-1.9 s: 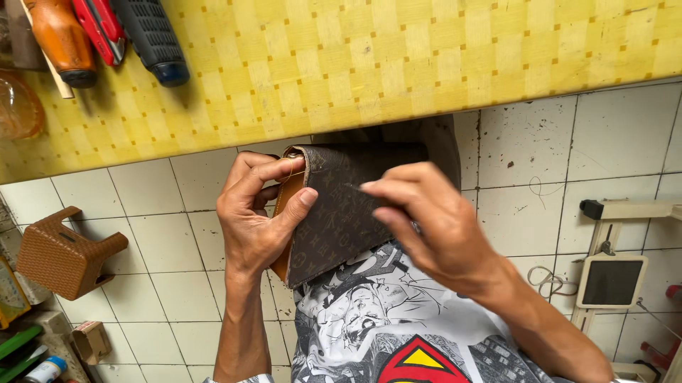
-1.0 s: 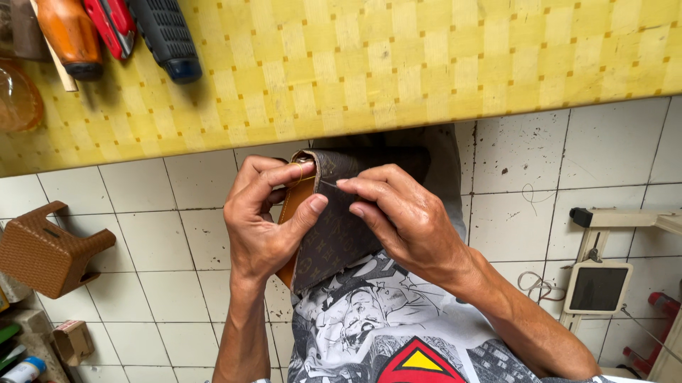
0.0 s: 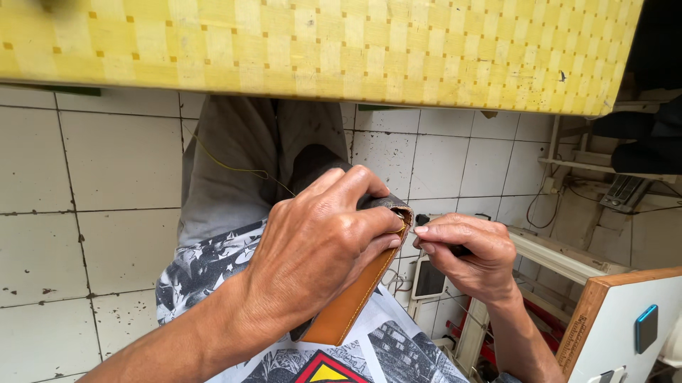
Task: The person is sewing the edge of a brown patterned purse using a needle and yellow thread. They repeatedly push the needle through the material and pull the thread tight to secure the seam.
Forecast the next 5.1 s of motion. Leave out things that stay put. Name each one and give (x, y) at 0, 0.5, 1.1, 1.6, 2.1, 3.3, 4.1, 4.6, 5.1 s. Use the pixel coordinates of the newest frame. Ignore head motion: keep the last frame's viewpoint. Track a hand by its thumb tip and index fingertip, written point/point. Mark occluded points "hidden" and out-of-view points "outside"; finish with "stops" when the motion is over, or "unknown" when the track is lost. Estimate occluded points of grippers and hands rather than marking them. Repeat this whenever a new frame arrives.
brown patterned purse: (357, 271) (349, 273) (351, 276) (340, 274) (308, 222) (308, 222) (322, 233) (326, 205) (322, 211)
sewing awl needle with dark handle: (426, 234) (413, 231) (408, 236) (405, 234) (391, 184) (392, 192) (389, 194) (364, 188) (352, 152)
yellow thread: (240, 169) (240, 169) (237, 169) (233, 170) (290, 144) (347, 177) (338, 184) (334, 178) (321, 170)
left hand: (398, 233)/(389, 229) (386, 235)/(382, 224) (385, 239)/(375, 231) (375, 238)/(370, 229) (231, 112)/(218, 111) (358, 197)/(365, 180) (352, 195)/(354, 190) (332, 186)/(349, 184) (333, 153)/(353, 153)
right hand: (421, 240)/(419, 231) (408, 241)/(402, 230) (410, 243)/(399, 237) (397, 241)/(394, 233) (379, 191)/(377, 185) (381, 196)/(376, 189) (377, 198)/(371, 193) (372, 193)/(364, 184) (362, 159)/(352, 164)

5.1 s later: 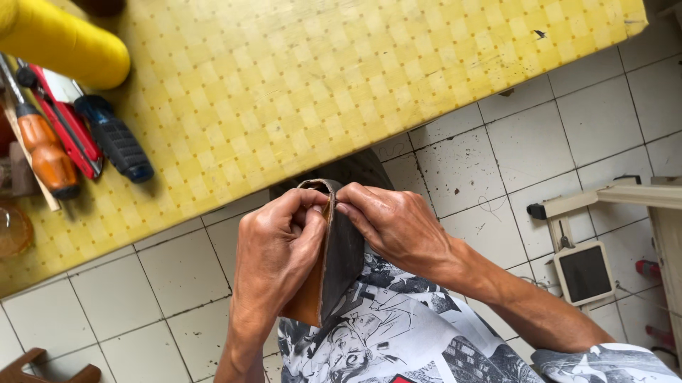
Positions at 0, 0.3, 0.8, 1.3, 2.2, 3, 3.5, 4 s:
brown patterned purse: (332, 253) (333, 250) (320, 254) (309, 250) stops
sewing awl needle with dark handle: (337, 201) (335, 197) (345, 214) (335, 222) (324, 208) (320, 210) (319, 209) (454, 185)
yellow thread: (332, 220) (328, 218) (323, 215) (305, 213) (297, 214) stops
left hand: (313, 211)/(327, 205) (320, 205)/(328, 200) (288, 231)/(291, 230) (261, 225)/(259, 219) (259, 227)/(262, 225) (262, 233)/(265, 230) (270, 238)/(273, 244) (227, 247)/(231, 255)
right hand: (345, 203)/(343, 209) (339, 205)/(335, 204) (353, 222)/(342, 221) (342, 225)/(335, 226) (331, 209)/(333, 212) (326, 214)/(328, 217) (325, 210)/(323, 209) (494, 157)/(481, 157)

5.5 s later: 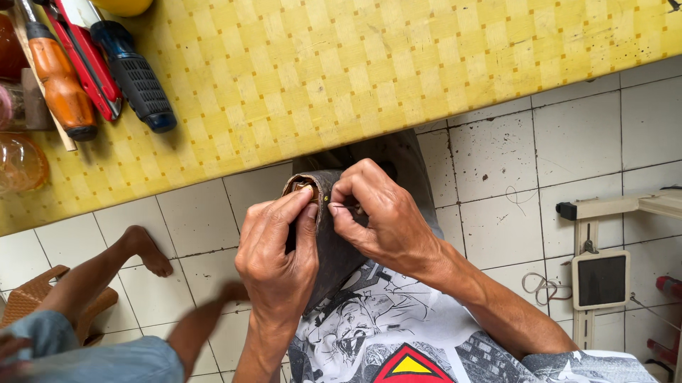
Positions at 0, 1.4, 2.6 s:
brown patterned purse: (330, 239) (314, 221) (316, 240)
yellow thread: (326, 198) (277, 194) hidden
left hand: (310, 203)/(310, 193) (286, 201)/(282, 179) (308, 218)/(307, 195)
right hand: (336, 206)/(340, 207) (350, 211)/(330, 180) (351, 227)/(338, 210)

